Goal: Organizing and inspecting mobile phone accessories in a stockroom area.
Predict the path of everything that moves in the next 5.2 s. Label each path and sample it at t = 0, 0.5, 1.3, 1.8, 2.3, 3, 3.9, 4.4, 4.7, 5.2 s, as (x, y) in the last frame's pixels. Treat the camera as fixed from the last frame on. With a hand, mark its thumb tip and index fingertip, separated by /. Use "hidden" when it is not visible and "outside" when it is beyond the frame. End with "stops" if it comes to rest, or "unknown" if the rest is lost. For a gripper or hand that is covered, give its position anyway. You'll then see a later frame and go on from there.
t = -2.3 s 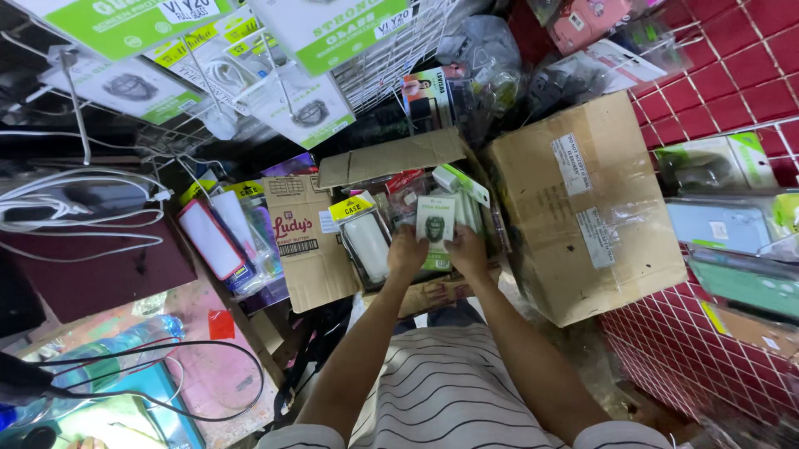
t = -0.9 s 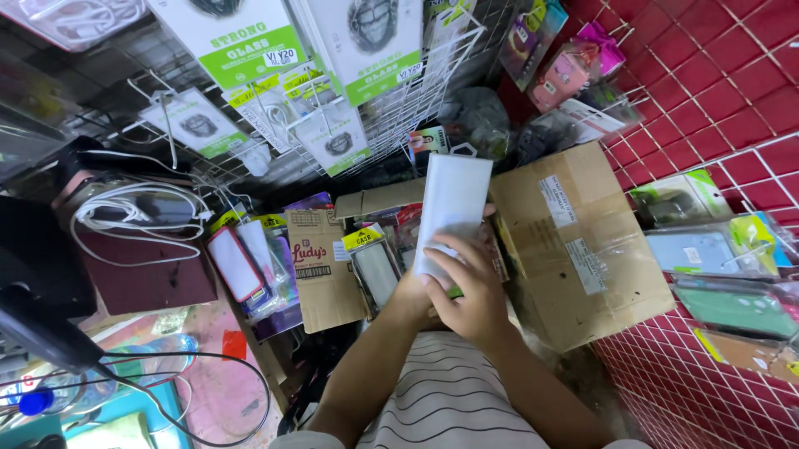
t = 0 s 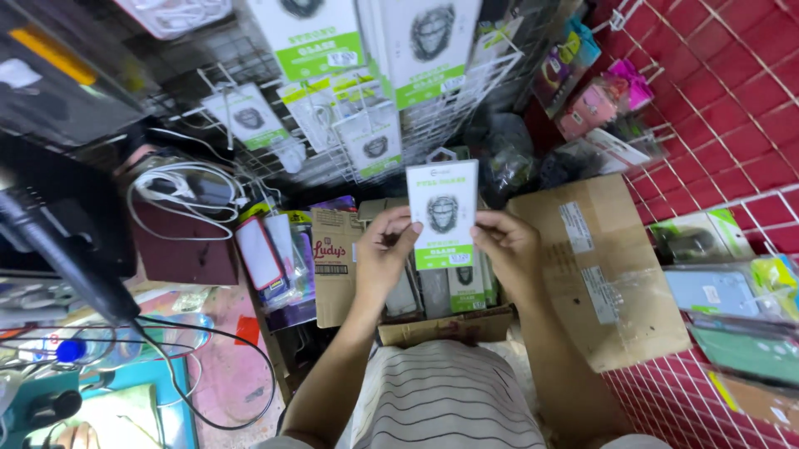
white and green screen protector pack: (442, 215) (367, 178) (364, 149) stops
white and green screen protector pack: (466, 277) (466, 277) (466, 277) (466, 277) (461, 273) (455, 259) (458, 249) (452, 247) (416, 228) (366, 186)
left hand: (417, 227)/(413, 210) (351, 193)/(344, 181) (347, 186)/(344, 180) (426, 272)/(427, 262) (452, 290)/(451, 272) (434, 269)/(430, 253) (469, 265)/(476, 235) (431, 253)/(428, 239) (397, 237)/(393, 225) (350, 196)/(345, 186)
right hand: (473, 231)/(473, 217) (402, 188)/(401, 177) (411, 173)/(411, 158) (450, 266)/(457, 253) (459, 290)/(470, 276) (469, 274)/(471, 262) (436, 293)/(447, 265) (473, 262)/(474, 250) (443, 238)/(444, 223) (395, 192)/(394, 180)

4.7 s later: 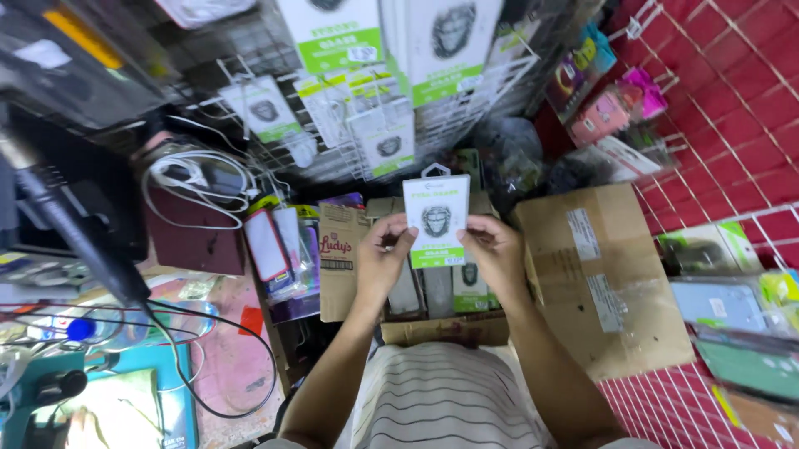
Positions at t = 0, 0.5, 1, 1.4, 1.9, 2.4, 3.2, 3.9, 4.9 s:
white and green screen protector pack: (436, 221) (385, 177) (382, 145) stops
white and green screen protector pack: (469, 277) (469, 277) (469, 277) (469, 277) (469, 273) (467, 277) (461, 263) (455, 253) (412, 215)
left hand: (413, 230)/(410, 218) (369, 187)/(364, 177) (361, 180)/(354, 165) (392, 227)/(389, 221) (461, 289)/(451, 274) (460, 288)/(455, 279) (443, 266)/(448, 254) (456, 249)/(484, 249) (395, 225)/(389, 214)
right hand: (460, 234)/(461, 219) (413, 186)/(413, 174) (415, 170)/(419, 148) (438, 216)/(438, 206) (468, 291)/(482, 277) (470, 289)/(485, 275) (476, 275)/(474, 265) (433, 297)/(437, 270) (440, 228)/(440, 216)

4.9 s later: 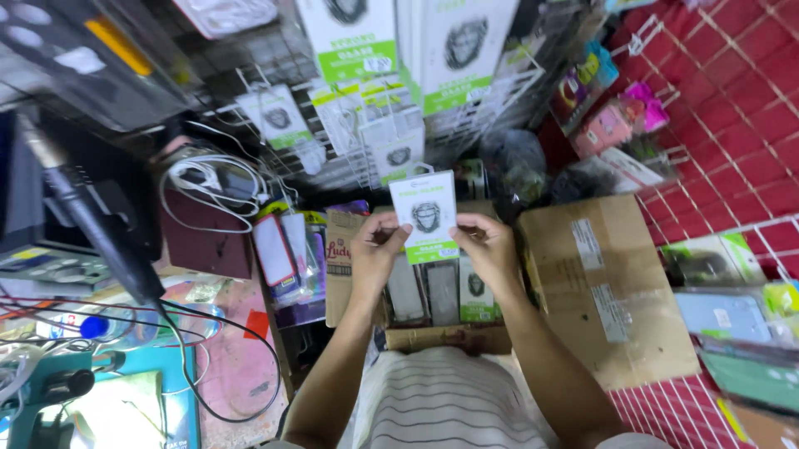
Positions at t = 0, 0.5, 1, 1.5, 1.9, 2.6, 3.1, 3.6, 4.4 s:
white and green screen protector pack: (426, 217) (394, 179) (389, 160) stops
white and green screen protector pack: (476, 287) (476, 287) (476, 287) (476, 287) (477, 280) (472, 280) (467, 285) (470, 257) (473, 258)
left hand: (407, 227)/(402, 216) (377, 188)/(373, 178) (367, 180)/(356, 164) (422, 253)/(425, 247) (458, 298)/(458, 281) (474, 306)/(446, 278) (451, 292)/(451, 291) (450, 259)/(452, 249) (451, 254)/(453, 247)
right hand: (452, 231)/(452, 219) (421, 192)/(422, 182) (424, 181)/(427, 160) (446, 250)/(445, 240) (472, 299)/(474, 284) (474, 302)/(486, 291) (477, 297)/(487, 291) (486, 277)/(486, 261) (491, 278)/(492, 263)

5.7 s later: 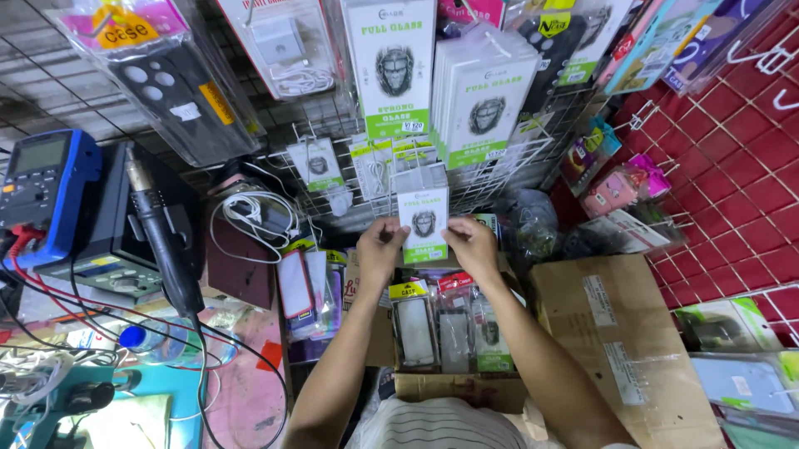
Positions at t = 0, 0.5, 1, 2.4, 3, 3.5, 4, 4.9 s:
white and green screen protector pack: (491, 334) (491, 334) (491, 334) (494, 338) (489, 340) (509, 340) (538, 380) (472, 338)
left hand: (406, 228)/(402, 223) (407, 232)/(401, 230) (440, 288)/(440, 284) (455, 349)/(453, 342) (456, 348)/(453, 343) (457, 349)/(455, 344) (465, 340)/(465, 337) (458, 345)/(447, 326)
right hand: (443, 232)/(444, 224) (448, 233)/(451, 221) (481, 281)/(482, 274) (490, 353)/(516, 335) (485, 350)/(510, 344) (509, 348)/(522, 347) (538, 386)/(538, 376) (470, 344)/(486, 328)

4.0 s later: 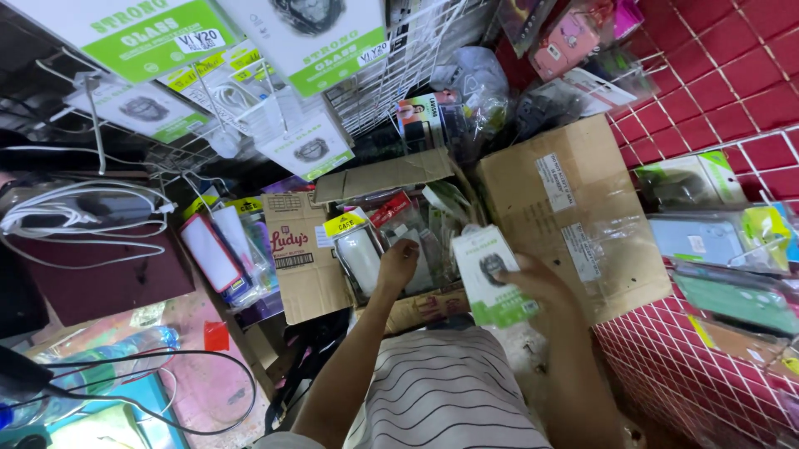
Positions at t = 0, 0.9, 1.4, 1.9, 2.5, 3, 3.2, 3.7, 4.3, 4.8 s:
white and green screen protector pack: (492, 273) (421, 246) (419, 246) (418, 228) (380, 255) (370, 246) (340, 249) (217, 208) (223, 181) (209, 166)
left hand: (415, 249)/(415, 245) (410, 254)/(395, 237) (415, 261)/(399, 238) (403, 228)/(395, 209) (396, 228)/(416, 198) (369, 224)/(363, 198) (333, 234)/(322, 214) (224, 206)/(207, 193) (225, 178)/(213, 164) (204, 158)/(192, 142)
right hand: (494, 277)/(494, 264) (423, 249)/(437, 227) (423, 255)/(437, 232) (439, 220)/(442, 196) (391, 282)/(391, 247) (404, 257)/(404, 233) (395, 247)/(391, 222) (398, 246)/(395, 224) (428, 250)/(427, 231) (447, 253)/(444, 234)

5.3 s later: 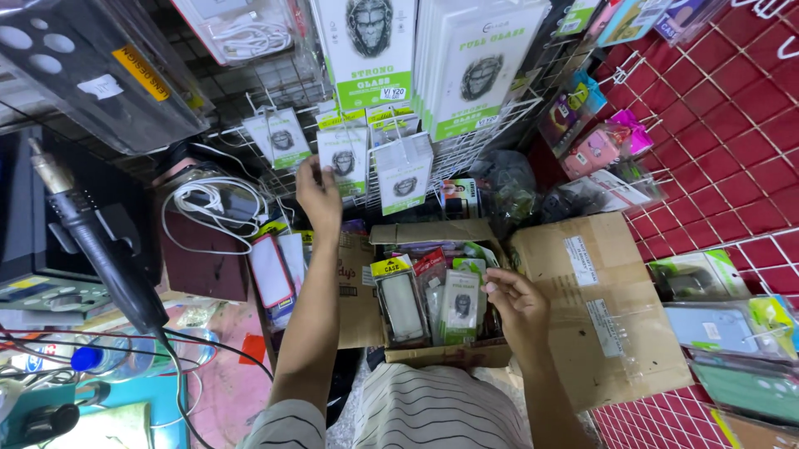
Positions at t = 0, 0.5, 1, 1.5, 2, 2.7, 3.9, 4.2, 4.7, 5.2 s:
white and green screen protector pack: (461, 306) (461, 306) (461, 306) (458, 301) (463, 290) (501, 255) (466, 255) (358, 222) (334, 198) (319, 182)
left hand: (325, 168)/(318, 157) (333, 174)/(328, 171) (435, 279)/(432, 271) (443, 305)/(438, 296) (449, 293)/(443, 281) (473, 254)/(473, 237) (443, 259)/(443, 244) (339, 229)/(334, 220) (316, 207)/(312, 197) (299, 188)/(293, 179)
right hand: (490, 287)/(489, 272) (493, 289)/(495, 273) (483, 294)/(488, 280) (461, 314)/(463, 302) (464, 300)/(469, 294) (522, 268)/(527, 249) (498, 281)/(497, 266) (503, 284)/(501, 271) (508, 285)/(507, 273) (518, 294)/(517, 280)

